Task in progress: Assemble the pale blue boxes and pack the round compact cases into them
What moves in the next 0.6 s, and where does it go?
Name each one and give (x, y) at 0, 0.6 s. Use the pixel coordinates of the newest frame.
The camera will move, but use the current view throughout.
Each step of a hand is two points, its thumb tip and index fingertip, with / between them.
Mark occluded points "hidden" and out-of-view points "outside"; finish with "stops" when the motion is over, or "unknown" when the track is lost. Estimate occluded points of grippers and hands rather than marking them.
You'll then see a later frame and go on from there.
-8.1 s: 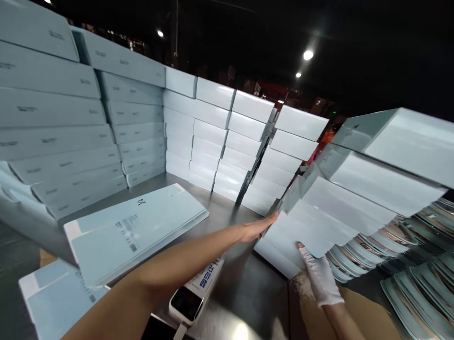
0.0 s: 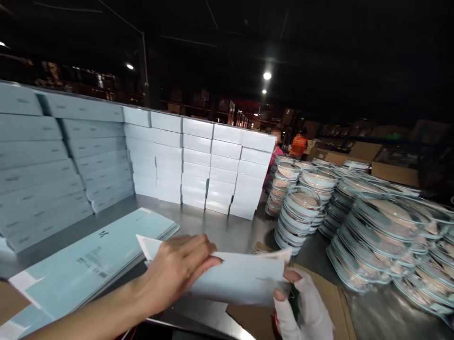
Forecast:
pale blue box: (227, 274) (244, 313)
left hand: (220, 258)/(216, 261) (231, 319)/(240, 248)
right hand: (276, 291)/(281, 271) (273, 271)/(263, 283)

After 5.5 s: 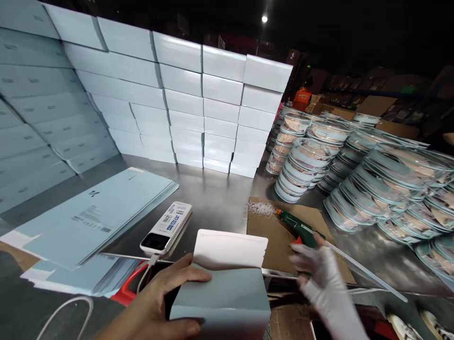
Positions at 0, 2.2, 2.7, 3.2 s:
pale blue box: (223, 293) (228, 236) (221, 234) (219, 231)
round clear compact case: (311, 154) (291, 185) (218, 220) hidden
left hand: (187, 323)/(201, 275) (201, 261)/(208, 209) (179, 259)/(191, 208) (195, 224)/(204, 220)
right hand: (296, 272)/(309, 234) (304, 130)/(303, 152) unknown

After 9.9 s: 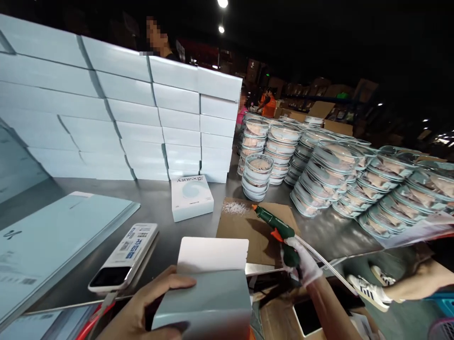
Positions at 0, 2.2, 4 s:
pale blue box: (206, 297) (186, 304) (196, 242)
round clear compact case: (259, 165) (259, 165) (274, 184)
green hot glue gun: (279, 230) (265, 230) hidden
left hand: (169, 335)/(184, 283) (160, 307)/(146, 280) (165, 274)/(171, 225)
right hand: (280, 234)/(280, 249) (214, 314)/(223, 249) (288, 136)/(273, 147)

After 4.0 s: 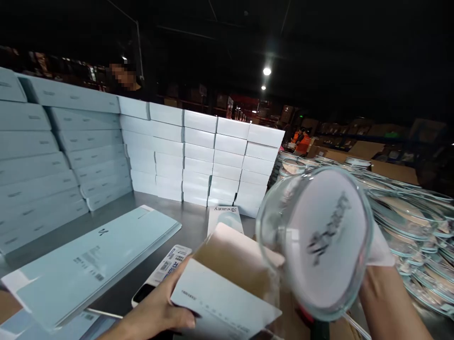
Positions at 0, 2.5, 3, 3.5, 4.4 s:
pale blue box: (227, 288) (226, 275) (218, 287) (217, 284) (232, 286)
green hot glue gun: hidden (268, 291) (312, 287) (293, 289) (293, 289)
left hand: (197, 320)/(206, 260) (225, 301)/(227, 266) (195, 304)/(204, 266) (194, 309)/(206, 276) (190, 260)/(193, 238)
right hand: (334, 193)/(315, 200) (261, 307)/(260, 302) (310, 296)/(296, 297) (259, 303)/(284, 244) unknown

